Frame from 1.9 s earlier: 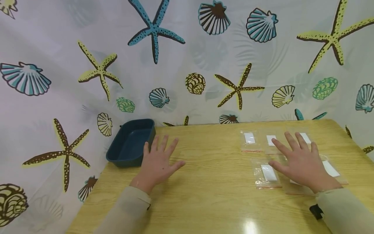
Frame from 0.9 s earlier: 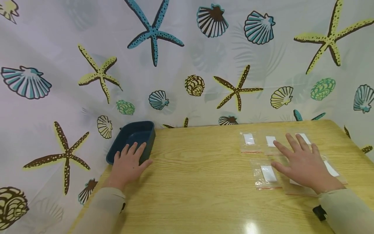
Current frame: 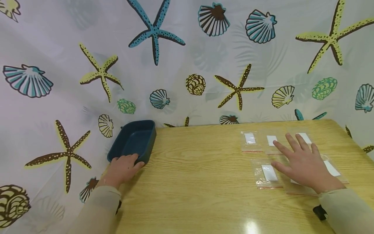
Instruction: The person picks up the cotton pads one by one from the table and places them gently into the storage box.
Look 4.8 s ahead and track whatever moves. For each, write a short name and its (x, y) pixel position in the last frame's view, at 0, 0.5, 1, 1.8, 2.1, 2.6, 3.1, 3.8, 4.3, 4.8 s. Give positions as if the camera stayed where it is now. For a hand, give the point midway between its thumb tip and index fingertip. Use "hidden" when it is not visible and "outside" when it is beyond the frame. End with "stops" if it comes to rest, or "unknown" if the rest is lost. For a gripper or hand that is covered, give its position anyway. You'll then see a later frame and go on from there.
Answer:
dark blue plastic storage box: (133, 142) (133, 144) (144, 145) (177, 149) (189, 151) (203, 152) (218, 155) stops
left hand: (137, 155) (138, 156) (150, 157) (178, 169) (189, 172) (204, 175) (220, 177) (218, 161) (187, 144) (188, 147)

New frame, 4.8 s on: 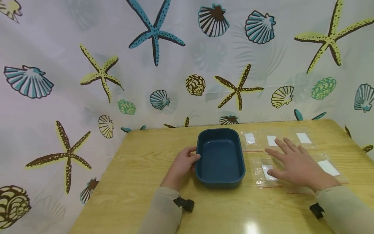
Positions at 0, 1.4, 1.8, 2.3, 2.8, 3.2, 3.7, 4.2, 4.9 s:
cotton pad in small clear zip bag: (268, 173) (268, 170) (267, 163) (259, 150) (236, 148) (227, 150) (222, 155) (222, 161) (222, 161)
right hand: (248, 155) (248, 166) (247, 160) (240, 149) (221, 147) (212, 149) (208, 149) (210, 147) (225, 133)

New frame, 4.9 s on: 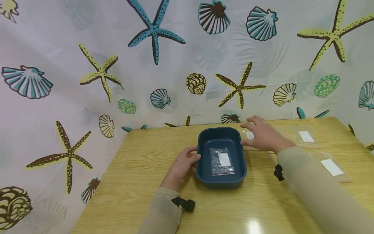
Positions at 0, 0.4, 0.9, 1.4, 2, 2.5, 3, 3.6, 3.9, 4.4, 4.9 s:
cotton pad in small clear zip bag: (250, 136) (250, 136) (252, 138) (252, 139) (255, 139) (257, 133) (238, 137) (223, 147) (222, 148) (222, 159) (222, 159)
right hand: (226, 132) (234, 131) (234, 135) (235, 139) (237, 139) (238, 134) (222, 137) (209, 145) (207, 146) (208, 144) (219, 140)

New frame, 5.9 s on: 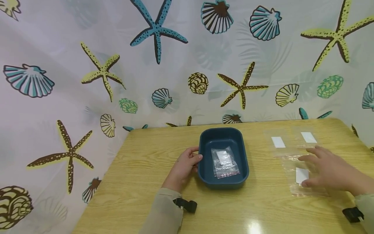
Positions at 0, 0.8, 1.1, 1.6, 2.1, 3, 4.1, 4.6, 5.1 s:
cotton pad in clear zip bag: (302, 175) (303, 174) (302, 173) (303, 172) (301, 170) (281, 157) (228, 149) (222, 151) (224, 159)
right hand: (278, 166) (279, 171) (278, 169) (279, 169) (278, 166) (261, 155) (216, 145) (209, 147) (211, 146)

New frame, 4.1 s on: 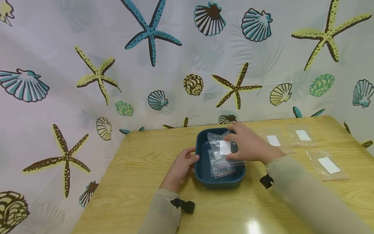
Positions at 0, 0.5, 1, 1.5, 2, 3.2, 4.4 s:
cotton pad in clear zip bag: (224, 148) (218, 151) (221, 159) stops
right hand: (212, 145) (206, 147) (207, 146) (216, 142) (232, 136) (254, 140) (255, 144)

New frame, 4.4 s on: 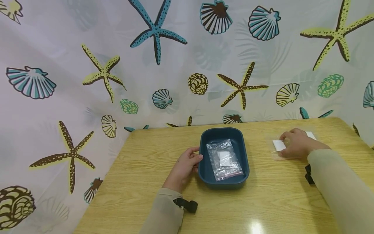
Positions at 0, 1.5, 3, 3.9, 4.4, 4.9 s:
cotton pad in clear zip bag: (279, 145) (237, 137) (224, 156) stops
right hand: (260, 144) (224, 138) (215, 142) (244, 142) (269, 148) (290, 152)

